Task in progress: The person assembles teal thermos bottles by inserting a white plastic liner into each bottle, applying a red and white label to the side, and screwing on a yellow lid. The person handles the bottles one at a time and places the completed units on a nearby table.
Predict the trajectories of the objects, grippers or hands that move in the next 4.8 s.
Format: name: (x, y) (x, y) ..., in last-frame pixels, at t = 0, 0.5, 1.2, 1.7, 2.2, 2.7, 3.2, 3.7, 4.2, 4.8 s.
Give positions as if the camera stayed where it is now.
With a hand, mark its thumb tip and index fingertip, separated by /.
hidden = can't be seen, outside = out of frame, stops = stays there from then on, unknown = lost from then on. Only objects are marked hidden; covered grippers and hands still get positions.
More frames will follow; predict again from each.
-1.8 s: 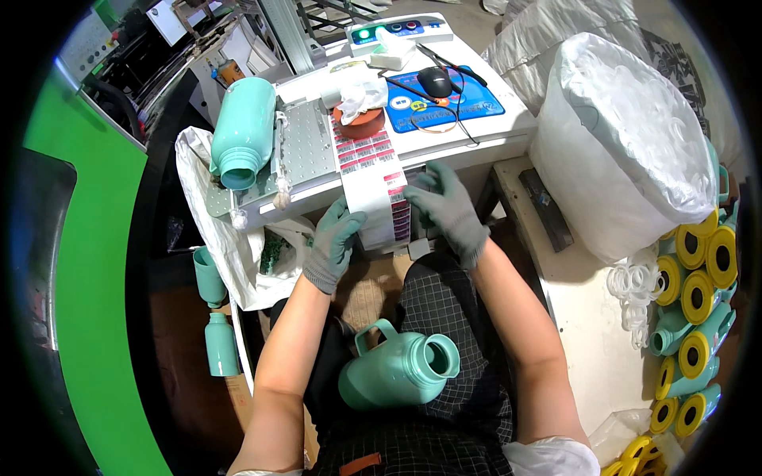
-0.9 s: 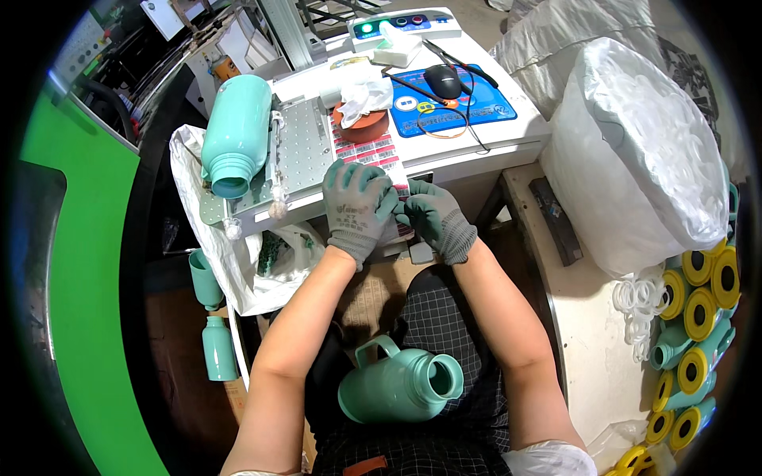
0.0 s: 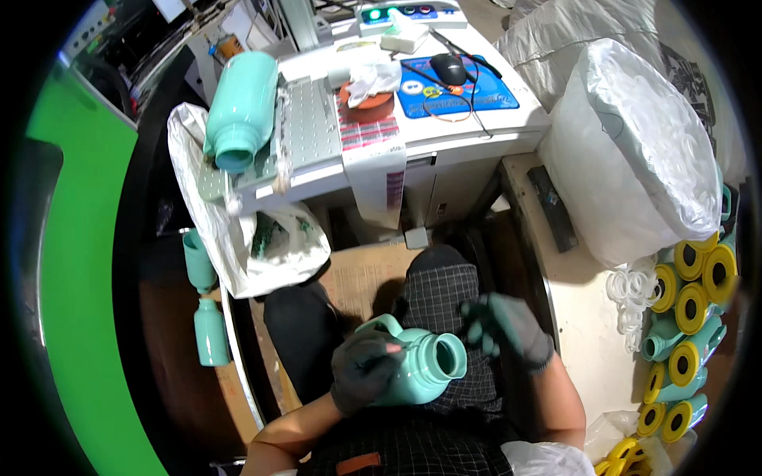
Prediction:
teal thermos bottle: (407, 367) (405, 348) (382, 359) (449, 222) (255, 115) (243, 101) (235, 109) stops
teal thermos bottle: (242, 109) (242, 109) (242, 109) (235, 109) (287, 381) (327, 388) (351, 369) (356, 353) (364, 333) (393, 341)
yellow round lid: hidden hidden hidden hidden hidden hidden hidden (625, 446) (586, 337) (484, 362)
small red and white label: (401, 349) (356, 377) (334, 359) (418, 160) hidden hidden hidden hidden hidden hidden
left hand: (402, 356)/(397, 345) (351, 387)/(343, 378) (318, 372)/(305, 378) (248, 162)/(252, 131) (323, 395)/(259, 345) (348, 394)/(314, 343) (306, 368)/(290, 318) (320, 334)/(308, 295) (268, 317)/(286, 306) (322, 340)/(331, 321)
right hand: (492, 295)/(468, 312) (461, 404)/(468, 355) (424, 420)/(448, 351) (502, 318)/(522, 244) (281, 174)/(296, 97) (235, 159)/(238, 106) (531, 294)/(564, 275) (610, 455)/(619, 462) (601, 335)/(606, 317) (470, 406)/(492, 356)

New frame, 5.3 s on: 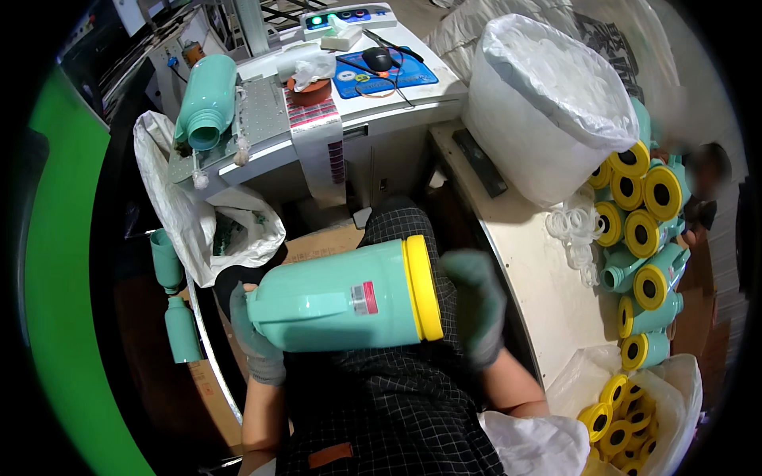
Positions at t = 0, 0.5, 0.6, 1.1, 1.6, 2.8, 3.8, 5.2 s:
teal thermos bottle: (336, 300) (340, 294) (371, 293) (401, 282) (623, 287) hidden hidden hidden
teal thermos bottle: (167, 259) (167, 259) (167, 259) (167, 259) (167, 259) (167, 259) (291, 317) (314, 369)
yellow round lid: (423, 288) (430, 283) (461, 291) (485, 285) hidden hidden hidden hidden
left hand: (252, 305)/(252, 283) (250, 294)/(259, 274) (277, 291)/(275, 268) (278, 276)/(280, 247) (346, 287)/(350, 241) (201, 295)/(185, 295) (259, 376)/(231, 341) (358, 395)/(334, 339)
right hand: (485, 292)/(444, 253) (565, 264)/(526, 218) (530, 283)/(481, 237) (541, 282)/(489, 238) (614, 334)/(612, 305) (358, 313)/(354, 301) (318, 308)/(312, 250) (327, 271)/(327, 226)

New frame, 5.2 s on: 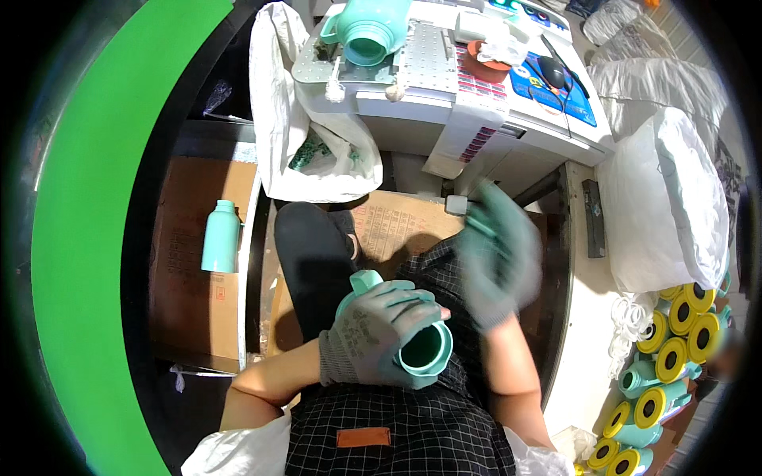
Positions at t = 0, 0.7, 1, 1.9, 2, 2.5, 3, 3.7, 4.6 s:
teal thermos bottle: (393, 327) (399, 309) (413, 312) (360, 306) (365, 306) (384, 314) (424, 299) (402, 295) (403, 290)
white plastic ring: hidden hidden hidden hidden hidden hidden hidden (600, 294) (436, 268)
left hand: (433, 371)/(442, 308) (461, 362)/(462, 295) (314, 269)/(305, 256) (364, 327)/(357, 311) (356, 321)/(347, 306) (296, 185)/(281, 172) (446, 319)/(467, 267) (429, 306)/(442, 234) (424, 329)/(416, 302)
right hand: (474, 241)/(503, 200) (479, 325)/(486, 270) (515, 307)/(503, 279) (520, 313)/(510, 278) (519, 316)/(507, 281) (496, 314)/(477, 285) (511, 296)/(508, 282) (604, 297)/(606, 294) (425, 338)/(444, 306)

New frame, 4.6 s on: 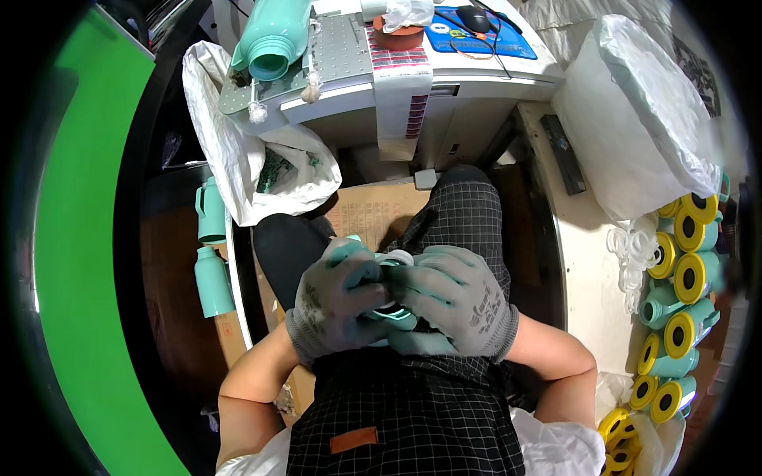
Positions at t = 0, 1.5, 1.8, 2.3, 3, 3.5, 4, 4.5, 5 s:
teal thermos bottle: (371, 289) (405, 287) (412, 289) (412, 289) (412, 289) (420, 301) (393, 278) (389, 279) (495, 139)
strip of red and white labels: (401, 101) (401, 101) (398, 97) (405, 96) (406, 86) (402, 95) stops
small red and white label: hidden hidden hidden (427, 106) (426, 115) (385, 188) (341, 271) (344, 265) (488, 76)
left hand: (399, 325)/(382, 299) (428, 192)/(416, 160) (399, 130)/(388, 122) (400, 124)/(398, 109) (420, 122)/(418, 111) (478, 353)/(483, 342) (328, 276)/(332, 274) (325, 276)/(304, 273) (275, 73)/(294, 45)
right hand: (398, 335)/(408, 298) (449, 301)/(460, 283) (500, 235)/(498, 215) (425, 114)/(420, 111) (431, 122)/(428, 108) (492, 315)/(484, 295) (439, 339)/(464, 280) (431, 345)/(454, 273) (538, 232)/(557, 173)

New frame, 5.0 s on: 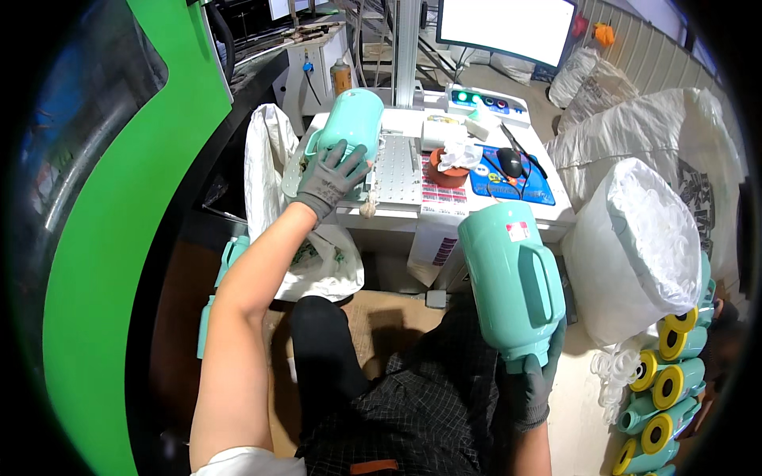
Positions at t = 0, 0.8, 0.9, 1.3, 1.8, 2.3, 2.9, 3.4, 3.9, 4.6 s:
teal thermos bottle: (350, 131) (351, 382) (350, 381) (372, 383) (379, 369) (375, 355) (411, 368) (421, 381) (469, 384) (693, 339)
teal thermos bottle: (512, 283) (353, 129) (352, 127) (352, 134) stops
yellow round lid: hidden hidden hidden hidden outside (598, 475) (507, 383) (505, 378) (547, 367) (676, 343)
left hand: (346, 176)/(371, 159) (363, 383)/(345, 340) (364, 383)/(348, 339) (345, 374)/(338, 333) (366, 333)/(362, 300) (344, 315)/(349, 288) (335, 339)/(350, 342) (347, 359)/(359, 355) (385, 379)/(377, 344) (427, 390)/(440, 366)
right hand: (531, 358)/(555, 312) (335, 176)/(337, 136) (330, 174)/(332, 134) (361, 261)/(371, 221) (593, 459)/(608, 462) outside (490, 392)/(504, 378) (483, 409)/(498, 374) (525, 377)/(512, 365) (684, 336)/(696, 320)

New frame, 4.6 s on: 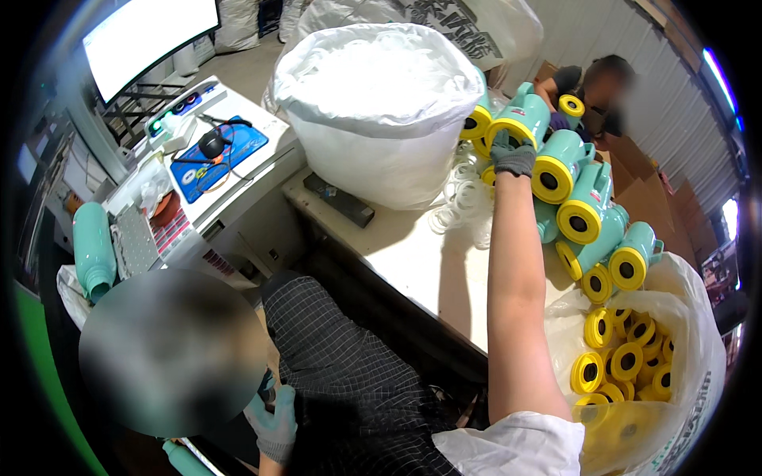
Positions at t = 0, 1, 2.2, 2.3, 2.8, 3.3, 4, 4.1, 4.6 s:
teal thermos bottle: (522, 121) hidden (512, 139) stops
teal thermos bottle: (187, 459) (197, 471) (273, 457) (277, 458) (252, 464) (250, 470) outside stops
yellow round lid: (508, 138) hidden (493, 160) stops
teal plastic scrap: hidden hidden (273, 445) (281, 455) (333, 469) (317, 447) (285, 399) (174, 380) hidden
left hand: (282, 394)/(265, 371) outside (298, 460)/(257, 420) (304, 456)/(266, 413) (335, 464)/(300, 421) (332, 464)/(280, 414) outside/(282, 464) outside/(283, 466) outside
right hand: (513, 126)/(515, 104) (313, 333)/(304, 321) (293, 432)/(275, 416) (300, 448)/(288, 437) (337, 462)/(316, 459) (326, 462)/(313, 452) (264, 390)/(254, 370) (188, 393)/(160, 352) (315, 360)/(310, 353)

